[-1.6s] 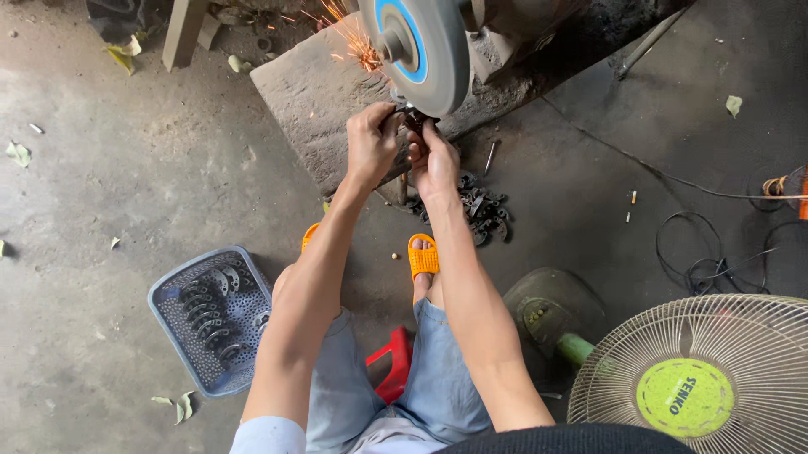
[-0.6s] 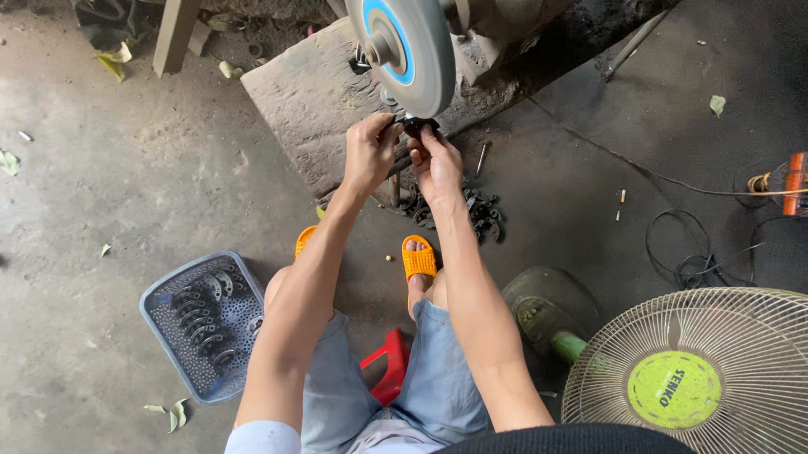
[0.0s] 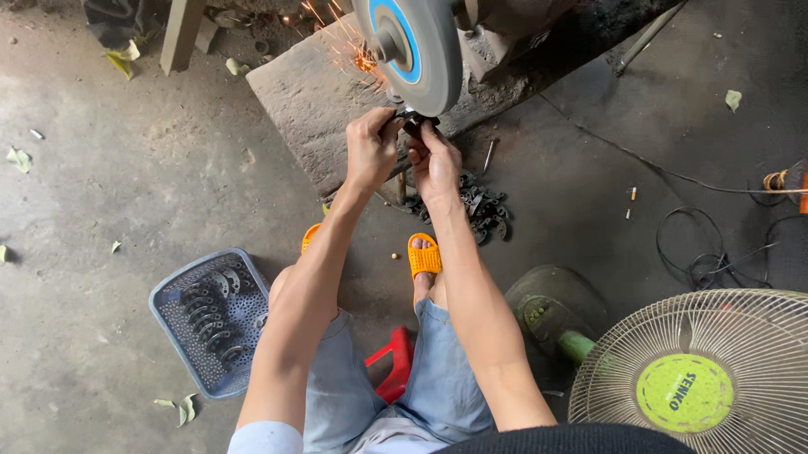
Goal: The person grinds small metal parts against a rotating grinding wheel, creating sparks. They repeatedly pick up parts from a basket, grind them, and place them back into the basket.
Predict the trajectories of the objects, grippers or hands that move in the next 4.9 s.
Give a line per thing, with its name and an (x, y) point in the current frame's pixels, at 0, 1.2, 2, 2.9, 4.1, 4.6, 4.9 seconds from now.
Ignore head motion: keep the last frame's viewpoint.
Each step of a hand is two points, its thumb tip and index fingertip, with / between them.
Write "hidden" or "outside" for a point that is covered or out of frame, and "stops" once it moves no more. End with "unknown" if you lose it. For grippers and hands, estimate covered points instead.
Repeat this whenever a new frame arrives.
curved metal clutch shoe: (413, 119) (409, 118) (385, 113) (424, 122) (419, 122) (403, 130) (388, 167)
left hand: (399, 117)/(398, 126) (395, 128)/(396, 129) (362, 125)/(368, 126) (409, 135)/(415, 134) (405, 128)/(408, 125) (388, 153)/(386, 152) (378, 201)/(373, 198)
right hand: (425, 120)/(420, 123) (424, 122)/(423, 120) (394, 118)/(392, 116) (442, 121)/(436, 124) (437, 121)/(435, 120) (415, 127)/(411, 127) (394, 162)/(392, 165)

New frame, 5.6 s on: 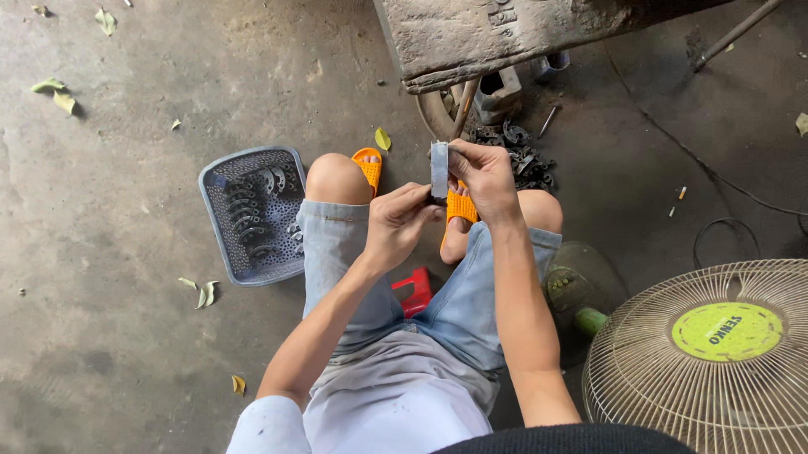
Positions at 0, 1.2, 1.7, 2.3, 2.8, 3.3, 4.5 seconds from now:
curved metal clutch shoe: (439, 170) (511, 16) (501, 6) (504, 5) (472, 16) (438, 51) (239, 214)
left hand: (437, 206)/(442, 187) (490, 33)/(483, 50) (485, 25)/(478, 46) (491, 8)/(488, 24) (455, 26)/(457, 24) (441, 87)/(440, 80) (247, 213)/(246, 226)
right hand: (442, 152)/(438, 167) (522, 20)/(521, 21) (515, 7)/(513, 7) (520, 8)/(517, 10) (483, 20)/(482, 19) (441, 42)/(437, 46) (388, 161)/(390, 162)

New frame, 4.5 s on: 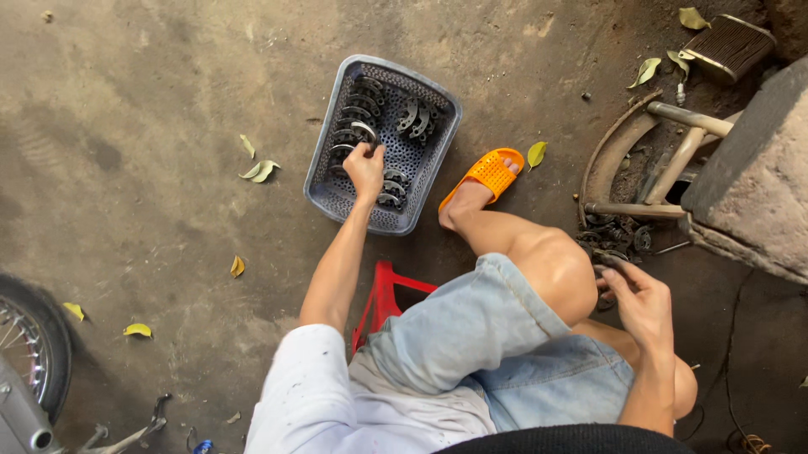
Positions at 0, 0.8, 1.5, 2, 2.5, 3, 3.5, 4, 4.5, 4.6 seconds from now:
curved metal clutch shoe: (365, 130) (354, 146) stops
curved metal clutch shoe: hidden hidden hidden hidden (611, 327) outside outside outside outside outside
left hand: (381, 146)/(372, 161) (415, 159)/(404, 176) (440, 261)/(430, 269) (471, 253)/(464, 261) (468, 204)/(464, 214) outside outside outside outside outside
right hand: (606, 270)/(600, 263) (613, 270)/(615, 256) (625, 343)/(625, 343) (593, 297)/(584, 298) (609, 322)/(602, 330) outside outside outside stops

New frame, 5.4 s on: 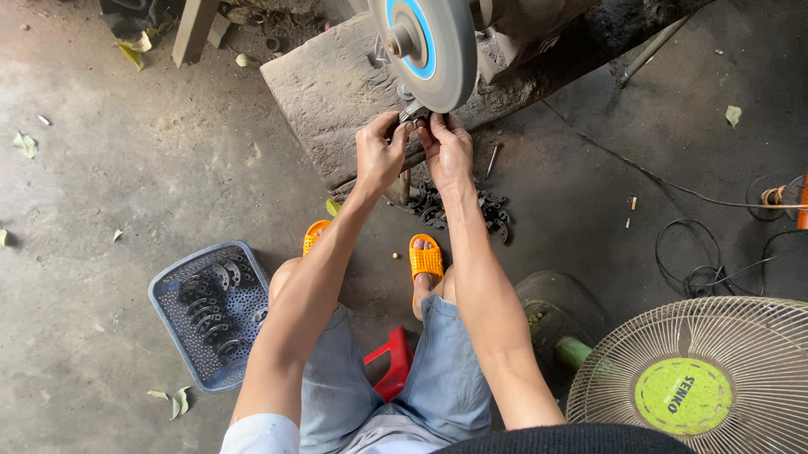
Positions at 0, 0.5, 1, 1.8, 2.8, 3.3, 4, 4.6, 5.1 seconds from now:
left hand: (411, 121)/(410, 122) (415, 119)/(414, 119) (415, 122)/(415, 125) (418, 119)/(417, 122) (406, 130)/(405, 137) (400, 136)/(403, 139) (388, 144)/(389, 142) (397, 144)/(400, 151) (393, 134)/(398, 137)
right hand: (434, 110)/(434, 109) (438, 111)/(438, 111) (439, 110)/(440, 109) (442, 110)/(441, 109) (428, 109)/(427, 113) (423, 109)/(421, 114) (414, 119)/(410, 120) (415, 112)/(409, 119) (422, 110)/(415, 117)

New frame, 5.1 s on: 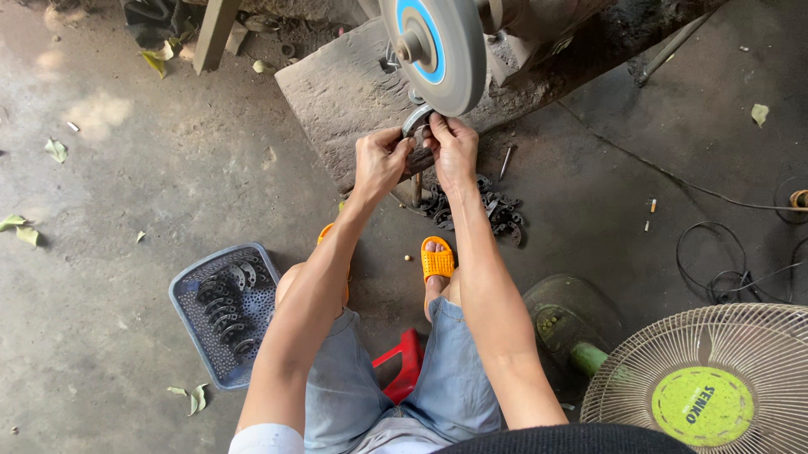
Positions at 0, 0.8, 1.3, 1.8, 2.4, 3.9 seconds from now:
curved metal clutch shoe: (417, 119) (433, 118) (409, 112) (451, 126) (422, 121) (423, 130)
left hand: (404, 137)/(409, 139) (426, 123)/(425, 119) (399, 127)/(400, 127) (434, 126)/(434, 139) (417, 143)/(424, 153) (410, 150)/(405, 148)
right hand: (433, 113)/(426, 120) (457, 118)/(453, 118) (425, 109)/(422, 110) (464, 127)/(458, 127) (437, 113)/(430, 120) (438, 125)/(436, 121)

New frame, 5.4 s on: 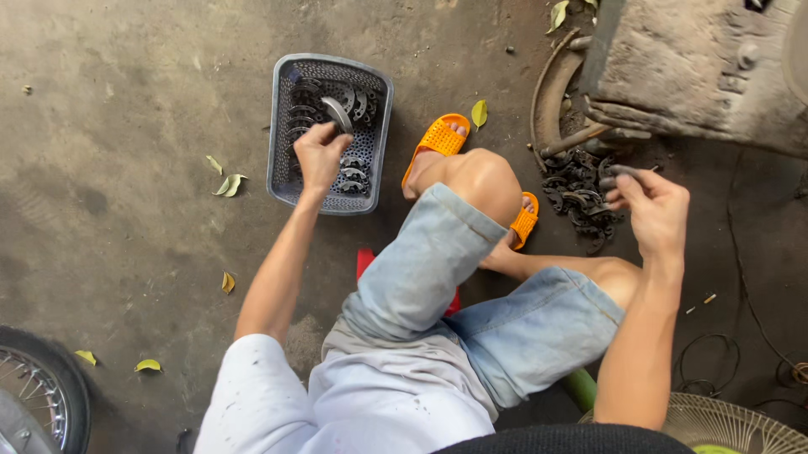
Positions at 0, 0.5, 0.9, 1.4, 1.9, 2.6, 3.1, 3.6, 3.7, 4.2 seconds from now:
curved metal clutch shoe: (337, 113) (359, 101) (348, 96) hidden hidden hidden hidden (424, 108) stops
curved metal clutch shoe: hidden hidden hidden hidden hidden (614, 266) (775, 191) (779, 109) (785, 103) (788, 97)
left hand: (351, 136)/(347, 134) (369, 120)/(367, 119) (359, 117)/(360, 112) (360, 120)/(359, 114) (413, 140)/(410, 142) (637, 149)/(644, 147) (724, 194)/(732, 170) (750, 108)/(741, 114) (765, 99)/(748, 109) (795, 91)/(772, 100)
right hand: (619, 176)/(612, 170) (591, 164)/(588, 165) (586, 162)/(585, 159) (654, 190)/(650, 185) (602, 255)/(602, 256) (612, 269)/(619, 277) (775, 203)/(803, 193) (801, 121)/(783, 117) outside/(789, 110) (802, 104)/(782, 100)

